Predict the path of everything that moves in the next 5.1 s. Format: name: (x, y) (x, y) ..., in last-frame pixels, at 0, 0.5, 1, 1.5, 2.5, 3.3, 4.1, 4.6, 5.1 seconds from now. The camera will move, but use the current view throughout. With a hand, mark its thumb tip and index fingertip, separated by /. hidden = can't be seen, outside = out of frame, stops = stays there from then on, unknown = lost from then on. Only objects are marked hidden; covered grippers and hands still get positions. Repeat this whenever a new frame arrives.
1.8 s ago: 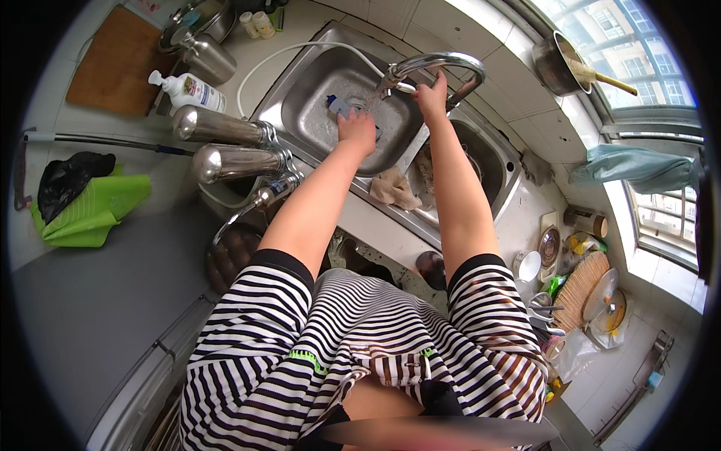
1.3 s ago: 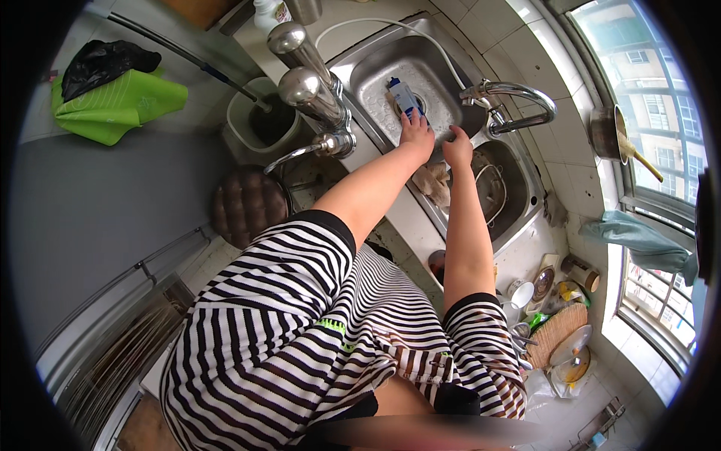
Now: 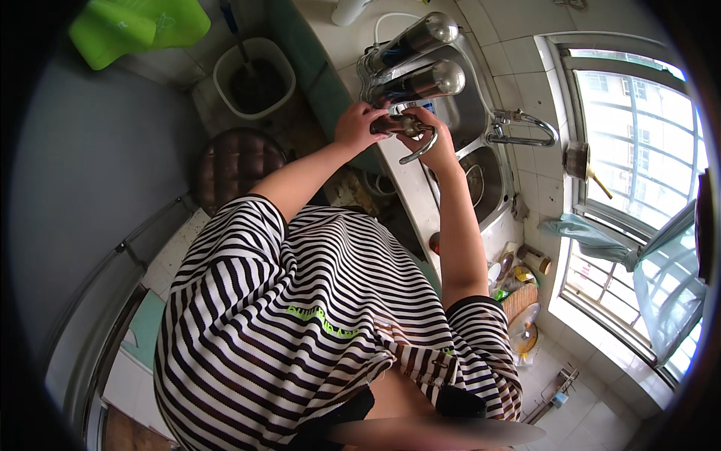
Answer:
stainless steel water purifier: (408, 83) (408, 86) (408, 86) (409, 87) (412, 86) (414, 87) (417, 95) stops
left hand: (384, 137)/(386, 112) (384, 137)/(385, 113) (385, 138)/(385, 115) (384, 138)/(385, 114) (388, 138)/(387, 114) (391, 110)/(389, 80) (392, 116)/(389, 89) stops
right hand: (398, 135)/(405, 114) (398, 136)/(407, 114) (404, 140)/(404, 113) (406, 139)/(405, 113) (417, 141)/(412, 117) (409, 138)/(416, 112) (411, 140)/(423, 120) stops

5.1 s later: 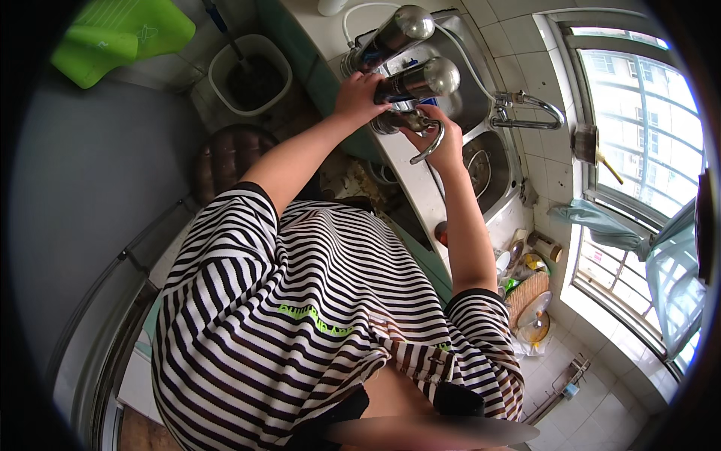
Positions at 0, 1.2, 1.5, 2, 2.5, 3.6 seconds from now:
right hand: (404, 131)/(420, 109) (419, 142)/(418, 114) (417, 140)/(420, 113) (419, 141)/(422, 113) (418, 139)/(428, 114) (414, 135)/(426, 114)

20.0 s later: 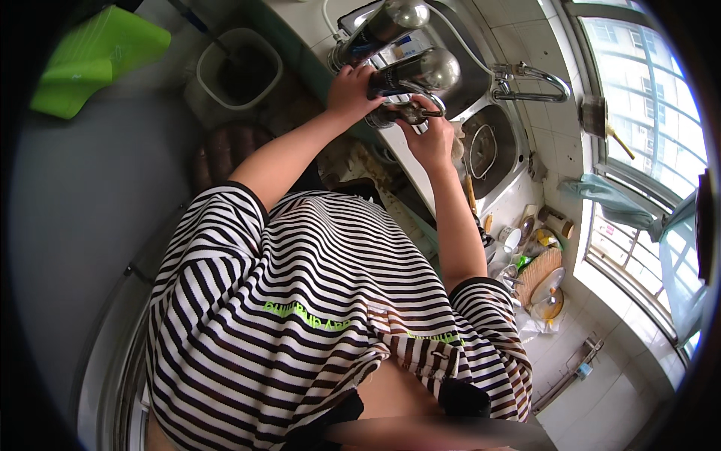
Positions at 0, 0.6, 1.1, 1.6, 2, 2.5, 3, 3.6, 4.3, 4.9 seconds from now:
stainless steel water purifier: (407, 76) (390, 63) (346, 31) (357, 10) (370, 39) (371, 58) stops
small steel filter housing with curved spout: (398, 114) (385, 94) stops
beige dishcloth: (456, 140) (442, 132) (411, 110) (422, 145) (429, 170) (487, 155) (531, 186) (505, 200) stops
dark gray rag: (537, 166) (537, 166) (537, 166) (537, 166) (537, 166) (537, 166) (537, 166) (534, 165) (532, 180) (536, 189)
left hand: (380, 98)/(374, 74) (372, 97)/(365, 76) (334, 64)/(325, 40) (345, 40)/(334, 10) (361, 71)/(352, 62) (361, 79)/(351, 64) (331, 112)/(317, 93) (378, 121)/(341, 120) (373, 123)/(342, 124) (365, 121)/(335, 123)
right hand: (398, 121)/(413, 97) (429, 136)/(445, 124) (356, 127)/(362, 106) (326, 96)/(331, 71) (405, 188)/(405, 167) (472, 155)/(489, 145) (522, 183)/(531, 182) (517, 160)/(528, 156) (517, 179)/(524, 172) (524, 189)/(532, 189)

